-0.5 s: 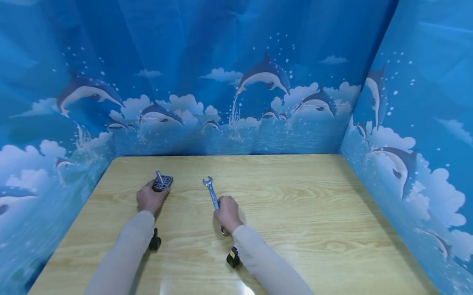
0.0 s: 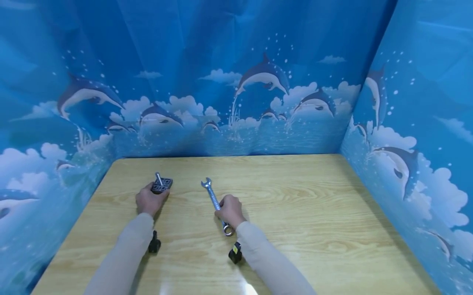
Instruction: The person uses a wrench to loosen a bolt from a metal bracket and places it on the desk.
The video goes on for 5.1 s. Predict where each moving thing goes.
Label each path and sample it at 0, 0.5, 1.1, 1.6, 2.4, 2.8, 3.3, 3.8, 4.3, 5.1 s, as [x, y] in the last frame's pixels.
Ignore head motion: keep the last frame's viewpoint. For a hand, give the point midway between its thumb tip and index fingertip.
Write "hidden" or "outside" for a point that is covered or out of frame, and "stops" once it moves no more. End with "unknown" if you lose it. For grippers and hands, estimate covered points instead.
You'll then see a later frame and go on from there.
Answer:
square metal bracket with bolt: [162, 185] [160, 184] [164, 178] [177, 177] [190, 179] [192, 180] [193, 179] [193, 180] [198, 182] [205, 181]
silver combination wrench: [217, 206] [220, 204] [228, 203] [233, 201] [242, 200] [245, 201] [248, 202] [248, 203] [249, 202] [241, 204]
left hand: [158, 187] [157, 186] [163, 180] [173, 177] [184, 177] [187, 180] [190, 179] [190, 180] [194, 179] [203, 181]
right hand: [217, 211] [221, 210] [227, 208] [233, 206] [243, 205] [245, 206] [248, 207] [248, 208] [248, 205] [239, 207]

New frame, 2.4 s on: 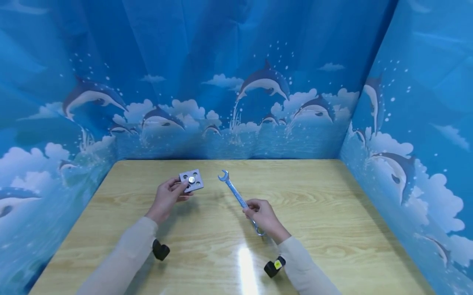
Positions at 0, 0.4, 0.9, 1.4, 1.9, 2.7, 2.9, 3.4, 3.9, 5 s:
square metal bracket with bolt: [191, 181] [193, 182] [194, 181] [194, 182] [198, 183] [206, 183] [207, 184] [209, 184] [209, 185] [219, 207]
silver combination wrench: [242, 202] [245, 203] [248, 205] [248, 206] [249, 204] [241, 206] [240, 208] [237, 209] [240, 208] [246, 189]
left hand: [185, 179] [188, 182] [191, 181] [191, 181] [195, 181] [204, 183] [205, 184] [206, 183] [208, 185] [218, 205]
right hand: [243, 208] [245, 209] [248, 210] [248, 210] [248, 208] [239, 209] [239, 210] [236, 211] [238, 208] [246, 188]

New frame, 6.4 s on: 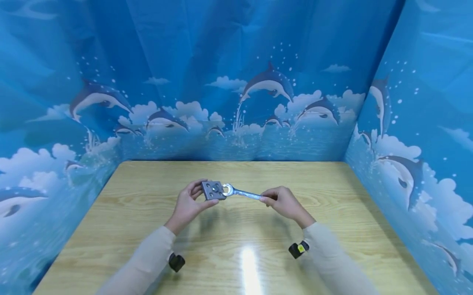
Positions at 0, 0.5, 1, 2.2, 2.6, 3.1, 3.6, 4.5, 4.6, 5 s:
square metal bracket with bolt: [214, 190] [213, 189] [214, 190] [217, 194] [220, 202] [225, 210] [232, 220] [219, 197] [217, 195] [213, 192]
silver combination wrench: [258, 197] [248, 205] [246, 209] [247, 207] [251, 197] [248, 189] [247, 189] [262, 189] [260, 193] [248, 207]
left hand: [211, 190] [210, 189] [211, 190] [214, 195] [218, 202] [223, 208] [230, 217] [217, 196] [215, 194] [211, 190]
right hand: [258, 199] [247, 208] [244, 212] [246, 209] [250, 198] [249, 188] [246, 187] [261, 190] [260, 196] [247, 210]

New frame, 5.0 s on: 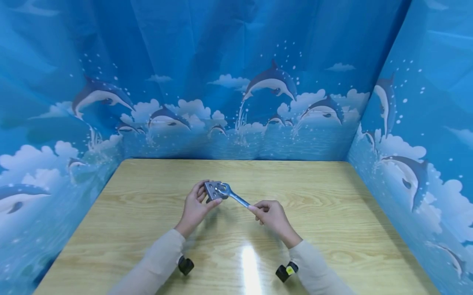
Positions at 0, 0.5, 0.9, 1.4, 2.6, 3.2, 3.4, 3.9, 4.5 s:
square metal bracket with bolt: [215, 191] [214, 191] [215, 192] [218, 193] [239, 227] [240, 232] [236, 228] [223, 203] [220, 198]
silver combination wrench: [250, 206] [243, 211] [243, 211] [247, 208] [244, 192] [247, 193] [252, 183] [269, 195] [251, 217]
left hand: [213, 189] [214, 190] [214, 191] [216, 192] [236, 224] [237, 227] [233, 224] [221, 202] [217, 196]
right hand: [249, 209] [241, 214] [241, 214] [245, 211] [241, 192] [245, 192] [252, 183] [267, 196] [249, 218]

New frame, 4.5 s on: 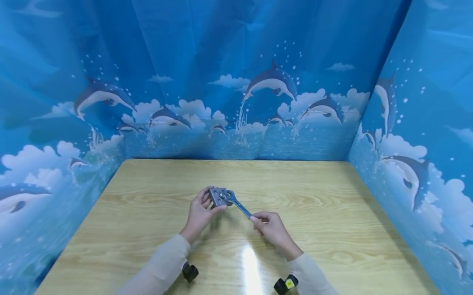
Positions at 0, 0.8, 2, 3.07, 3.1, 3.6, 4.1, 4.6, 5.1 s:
square metal bracket with bolt: [220, 197] [222, 195] [232, 215] [244, 228] [244, 228] [235, 218] [225, 204] stops
silver combination wrench: [251, 217] [245, 219] [256, 197] [253, 194] [253, 194] [271, 191] [271, 208] [257, 217] [253, 219]
left hand: [218, 196] [219, 195] [231, 214] [242, 225] [242, 225] [233, 216] [223, 203] stops
right hand: [250, 218] [242, 222] [255, 198] [251, 194] [252, 195] [269, 193] [269, 209] [255, 218] [251, 221]

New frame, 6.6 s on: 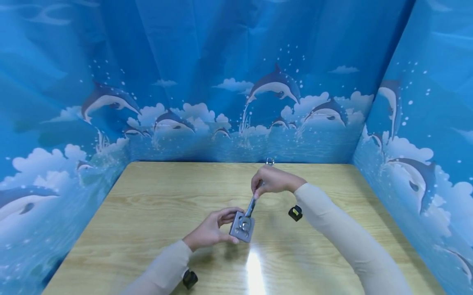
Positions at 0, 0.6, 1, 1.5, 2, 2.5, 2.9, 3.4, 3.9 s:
square metal bracket with bolt: [242, 227] [244, 231] [237, 224] [229, 210] [227, 205] [225, 204] [224, 203] [226, 205] [232, 210]
silver combination wrench: [254, 198] [254, 197] [265, 195] [274, 208] [258, 216] [254, 219] [255, 224] [254, 226] [263, 211]
left hand: [241, 225] [243, 228] [235, 223] [227, 208] [224, 203] [224, 202] [223, 202] [224, 205] [229, 210]
right hand: [253, 198] [251, 198] [263, 196] [269, 208] [256, 217] [251, 222] [250, 225] [252, 230] [262, 213]

